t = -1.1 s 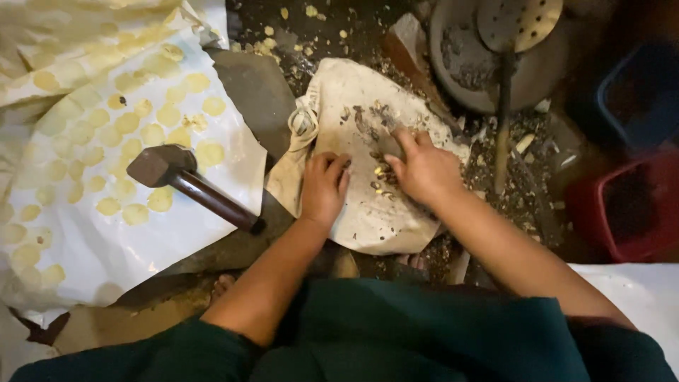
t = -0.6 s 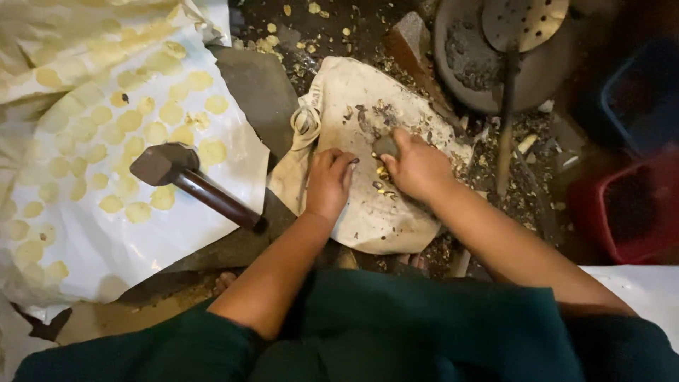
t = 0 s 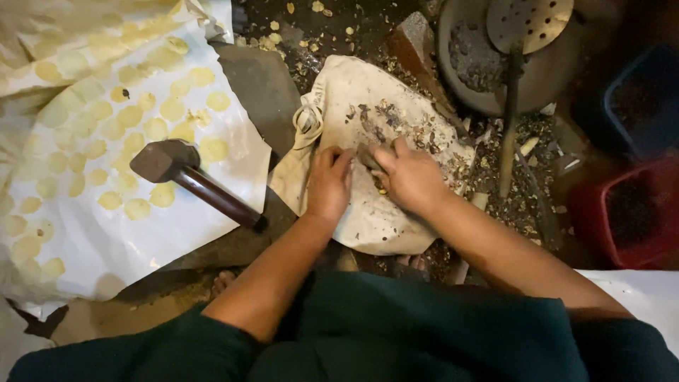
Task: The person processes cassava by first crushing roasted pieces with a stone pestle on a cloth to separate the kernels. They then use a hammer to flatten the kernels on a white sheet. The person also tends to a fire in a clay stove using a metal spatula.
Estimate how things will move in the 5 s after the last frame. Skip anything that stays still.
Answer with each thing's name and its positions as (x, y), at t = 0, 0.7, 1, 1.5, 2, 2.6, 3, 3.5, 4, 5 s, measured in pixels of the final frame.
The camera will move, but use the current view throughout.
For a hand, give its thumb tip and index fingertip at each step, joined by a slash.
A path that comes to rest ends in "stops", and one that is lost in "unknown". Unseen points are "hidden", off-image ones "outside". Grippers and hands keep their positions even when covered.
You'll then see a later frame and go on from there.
grey stone pestle: (372, 158) (397, 163) (370, 152) (387, 148) (422, 157) (384, 157) (403, 148) (422, 148) (427, 161) (427, 161)
left hand: (352, 171)/(354, 155) (372, 159)/(367, 150) (343, 174)/(347, 160) (342, 172)/(350, 165) (382, 159)/(393, 141) (294, 147)/(296, 132) (313, 153)/(316, 150) (319, 146)/(314, 148) (313, 138)/(308, 139) (377, 190)/(374, 182)
right hand: (376, 172)/(376, 146) (400, 179)/(402, 152) (373, 168)/(369, 142) (380, 163)/(394, 145) (416, 174)/(432, 150) (387, 177)/(388, 151) (400, 164)/(409, 141) (430, 167)/(433, 139) (393, 193)/(395, 190) (401, 186)/(406, 181)

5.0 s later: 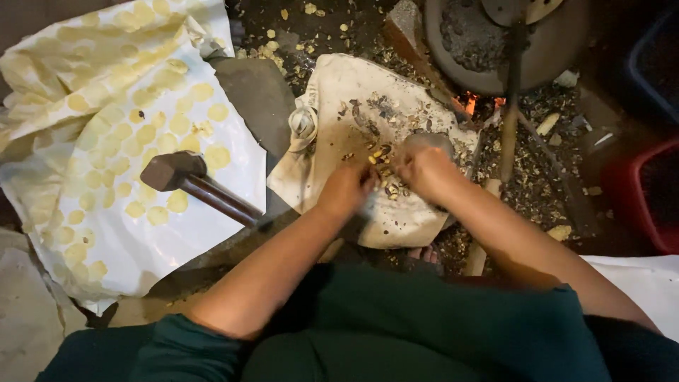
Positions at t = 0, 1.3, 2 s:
handful of yellow kernels: (384, 173) hidden (147, 114)
left hand: (375, 182)/(373, 174) (361, 150)/(361, 156) (153, 76)/(184, 78)
right hand: (397, 176)/(404, 171) (395, 176)/(392, 173) (339, 134)/(335, 120)

